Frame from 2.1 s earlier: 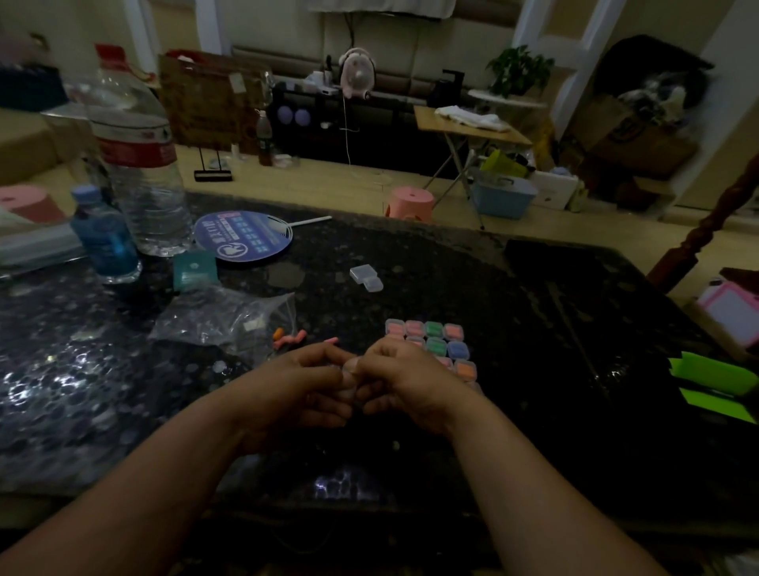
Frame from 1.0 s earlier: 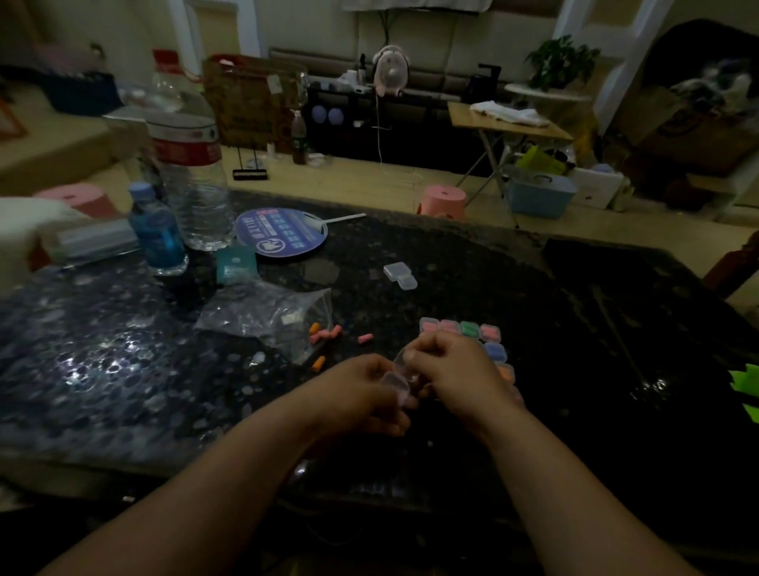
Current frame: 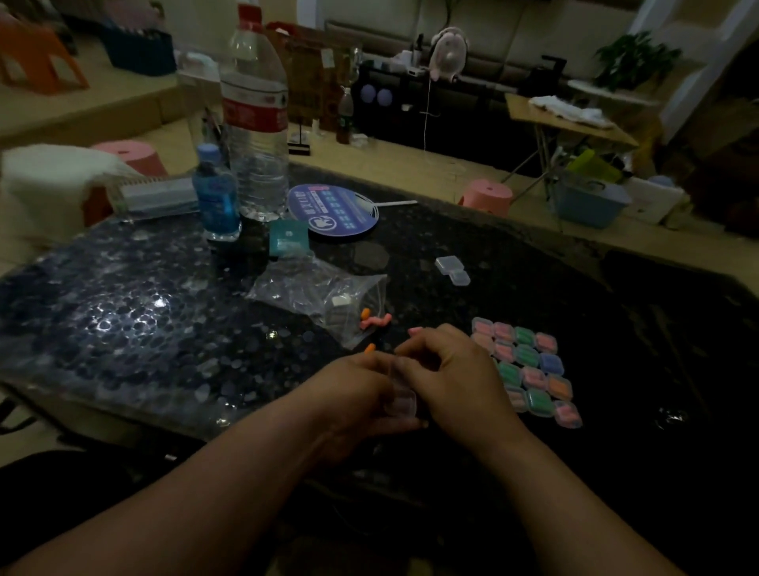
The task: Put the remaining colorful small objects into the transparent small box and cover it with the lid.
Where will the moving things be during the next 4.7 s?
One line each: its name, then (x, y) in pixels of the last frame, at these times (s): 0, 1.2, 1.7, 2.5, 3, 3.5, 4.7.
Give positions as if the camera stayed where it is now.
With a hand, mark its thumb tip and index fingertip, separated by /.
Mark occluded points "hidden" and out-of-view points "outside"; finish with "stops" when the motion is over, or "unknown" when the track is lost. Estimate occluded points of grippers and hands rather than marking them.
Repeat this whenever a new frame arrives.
small clear plastic box: (402, 398) (389, 382) (387, 379) (371, 370) (380, 369) (389, 373) (410, 371)
pink earplug: (415, 331) (401, 374) (386, 383) (372, 374) (381, 370) (389, 374) hidden
pink earplug: (387, 319) (387, 319) (387, 319) (387, 321) (405, 341) (389, 382) hidden
left hand: (402, 401)/(419, 382) (392, 350)/(403, 363) (393, 347)/(404, 354) (377, 337)/(389, 350) (383, 336)/(390, 339) (397, 342)/(402, 346) (411, 370)/(424, 357)
right hand: (398, 361)/(398, 361) (399, 374)/(405, 374) (385, 380)/(391, 373) (395, 324)/(387, 312) (405, 341)/(417, 347) (391, 384)/(403, 382) (406, 375)/(412, 354)

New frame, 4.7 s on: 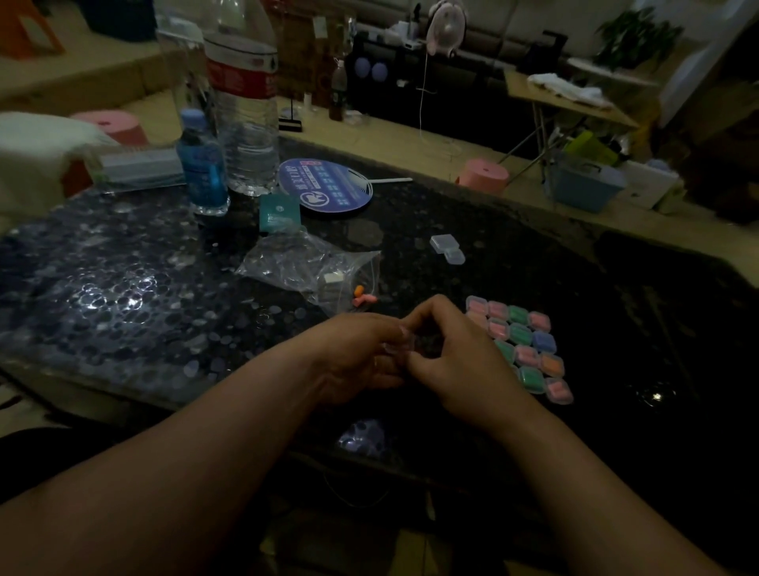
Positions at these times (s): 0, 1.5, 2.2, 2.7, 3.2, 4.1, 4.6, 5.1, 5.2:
small clear plastic box: (404, 346) (478, 394) stops
small clear plastic box: (454, 255) (454, 255) (454, 255) (447, 259) (425, 307) (403, 347) (411, 355) (401, 342) (402, 346)
left hand: (405, 344)/(419, 332) (420, 307)/(428, 311) (373, 213)/(390, 222) (349, 216)/(365, 225) (407, 299)/(425, 329) (408, 344)/(402, 333) (411, 361)/(419, 347) (386, 349)/(395, 332) (393, 365)/(399, 340)
right hand: (400, 349)/(407, 328) (478, 385)/(496, 377) (468, 268)/(477, 264) (445, 262)/(468, 247) (416, 314)/(415, 286) (410, 330)/(403, 329) (408, 348)/(413, 355) (422, 334)/(419, 330) (424, 332)/(418, 328)

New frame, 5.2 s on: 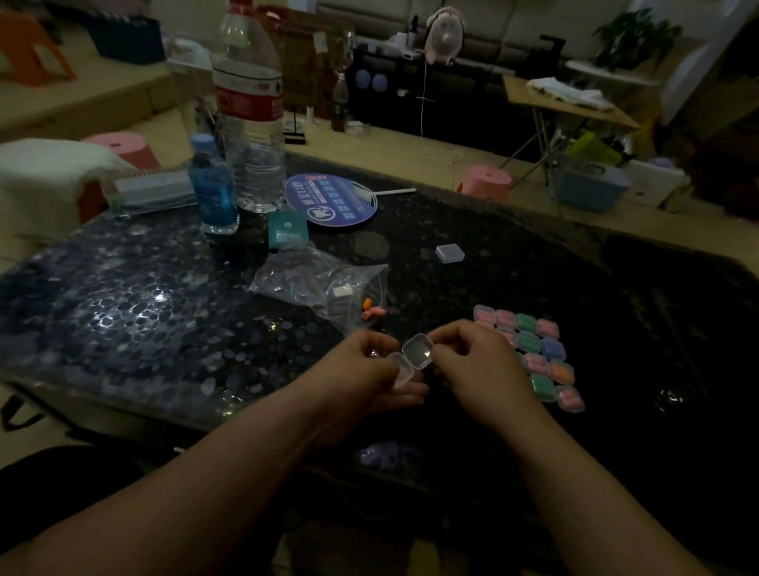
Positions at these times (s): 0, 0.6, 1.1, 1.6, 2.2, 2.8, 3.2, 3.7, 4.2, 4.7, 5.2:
small clear plastic box: (409, 360) (359, 367) (336, 366) (368, 365) (379, 367) (361, 349) (355, 350) (371, 352) (384, 348) (388, 350) (391, 348)
orange earplug: (371, 336) (371, 336) (373, 338) (389, 354) (376, 371) (358, 356) (353, 355) (369, 358) (376, 357) (387, 356) (387, 349)
orange earplug: (366, 304) (366, 304) (366, 304) (366, 304) (366, 304) (383, 308) (395, 312) (412, 317) (380, 360) (387, 364) (391, 353)
left hand: (402, 378)/(406, 353) (364, 347)/(379, 354) (337, 346)/(354, 351) (359, 338)/(382, 351) (370, 343)/(395, 354) (346, 330)/(371, 339) (340, 330)/(364, 337) (358, 330)/(380, 338) (373, 322)/(396, 334) (374, 321)/(397, 332) (387, 347)/(395, 324)
right hand: (431, 345)/(425, 341) (398, 331)/(395, 339) (378, 338)/(385, 346) (393, 354)/(398, 357) (379, 367)/(389, 366) (368, 300)/(379, 304) (371, 300)/(379, 319) (418, 314)/(419, 308) (386, 360)/(386, 357) (395, 353)/(409, 314) (394, 356)/(399, 338)

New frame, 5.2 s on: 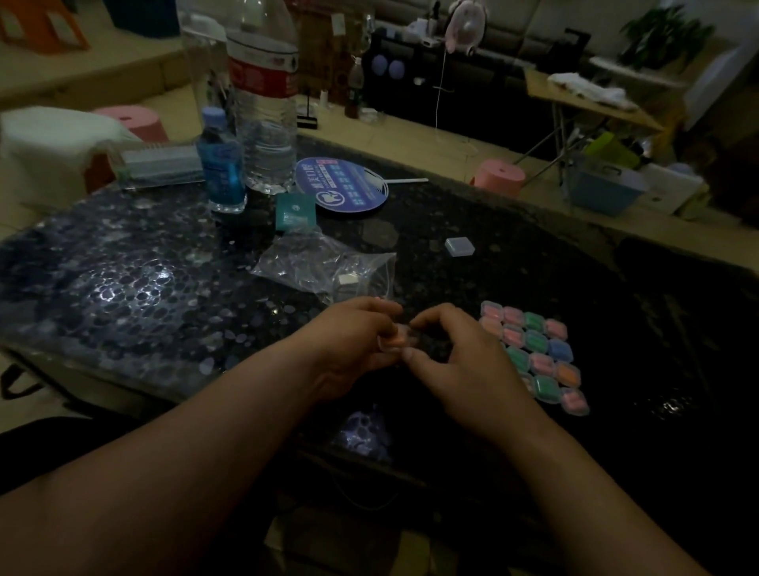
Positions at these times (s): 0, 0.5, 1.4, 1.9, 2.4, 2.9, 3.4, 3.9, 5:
small clear plastic box: (397, 338) (414, 345) (542, 412) (523, 415) (527, 410) stops
square clear plastic box: (459, 246) (459, 246) (459, 246) (459, 246) (459, 246) (452, 250) (484, 335) (463, 360) (467, 343)
orange earplug: (394, 340) (447, 366) (541, 413) (523, 416) stops
orange earplug: (397, 343) (454, 370) (550, 415) (531, 417) (528, 410) stops
left hand: (394, 337)/(403, 314) (422, 338)/(428, 336) (482, 333)/(484, 339) (480, 331)/(481, 340) (435, 272)/(428, 243) (435, 281)/(434, 266) (474, 333)/(482, 333) (480, 351)/(486, 342) (466, 307)/(467, 331)
right hand: (401, 347)/(408, 329) (404, 363)/(417, 305) (541, 430)/(548, 407) (524, 416)/(553, 415) (478, 270)/(476, 256) (449, 250)/(450, 242) (477, 339)/(487, 306) (469, 333)/(457, 345) (477, 330)/(463, 338)

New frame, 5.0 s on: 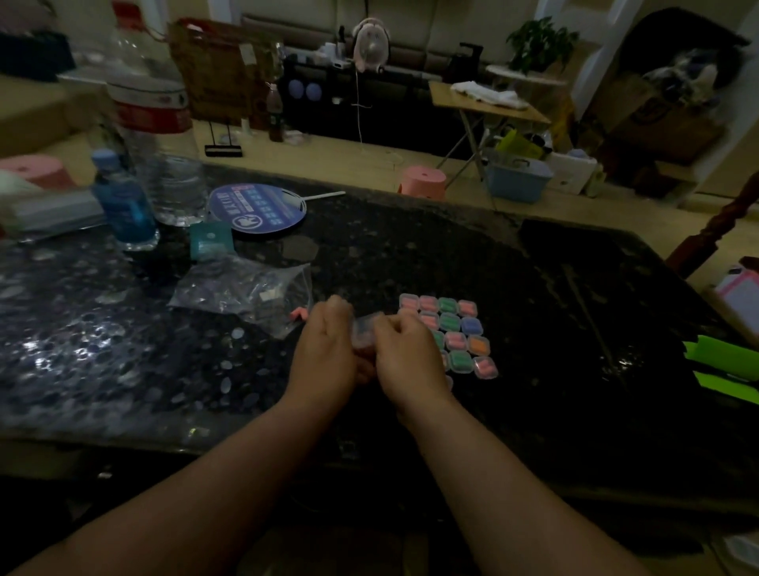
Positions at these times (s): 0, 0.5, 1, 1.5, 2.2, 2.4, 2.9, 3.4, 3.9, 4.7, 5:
square clear plastic box: (364, 331) (327, 358) (259, 353) (251, 347) (268, 342) (270, 341) (259, 345) (262, 339) (296, 335) (311, 334) (328, 336)
pink earplug: (304, 314) (304, 314) (304, 314) (299, 314) (276, 350) (274, 351) (268, 352) (270, 347) (289, 340) (320, 329) (339, 332)
pink earplug: (296, 312) (296, 312) (296, 312) (296, 312) (296, 312) (296, 312) (292, 313) (311, 290) (298, 351) (321, 336) (340, 340)
left hand: (350, 299)/(362, 321) (330, 386)/(348, 355) (243, 326)/(278, 345) (234, 322)/(271, 343) (269, 317)/(296, 320) (272, 319)/(298, 325) (243, 325)/(281, 338) (246, 321)/(280, 337) (279, 318)/(315, 330) (313, 339)/(324, 320) (332, 340)/(345, 336)
right hand: (375, 319)/(364, 329) (341, 330)/(332, 333) (305, 310)/(310, 298) (300, 311)/(309, 321) (279, 348)/(286, 349) (280, 343)/(282, 341) (290, 309)/(295, 303) (311, 288)/(313, 289) (305, 351)/(301, 346) (311, 347)/(314, 318) (329, 349)/(332, 312)

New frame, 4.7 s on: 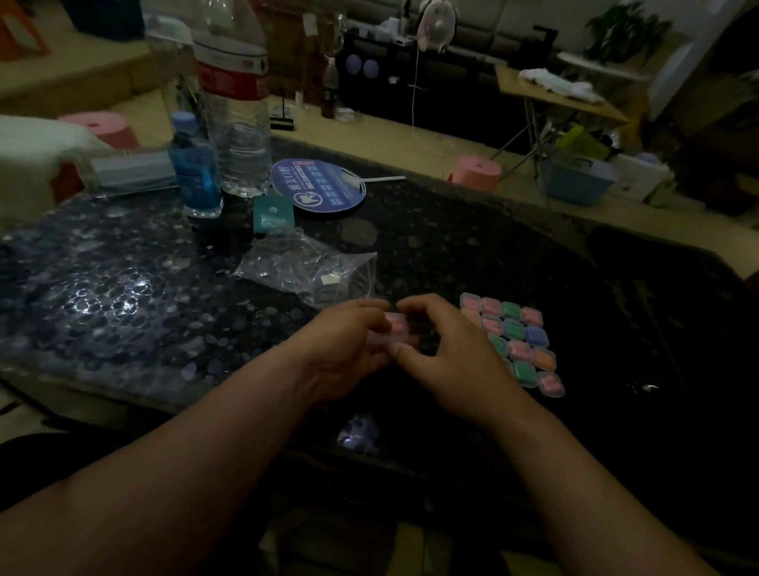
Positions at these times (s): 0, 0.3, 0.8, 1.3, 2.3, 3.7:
square clear plastic box: (390, 329) (408, 334) (420, 332) (430, 335) (539, 406) hidden
pink earplug: (395, 324) (415, 330) (426, 331) (437, 332) hidden hidden
pink earplug: (396, 331) (415, 339) (426, 339) (438, 339) hidden hidden
clear plastic bag: (308, 268) (308, 268) (308, 268) (308, 268) (308, 268) (269, 307)
left hand: (386, 333)/(395, 313) (407, 338)/(418, 334) (426, 334)/(434, 347) (429, 325)/(442, 339) (456, 320)/(457, 330) (230, 296)/(214, 316)
right hand: (388, 343)/(393, 312) (405, 347)/(410, 308) (436, 338)/(428, 343) (436, 333)/(437, 320) (545, 404)/(556, 378) (296, 310)/(307, 248)

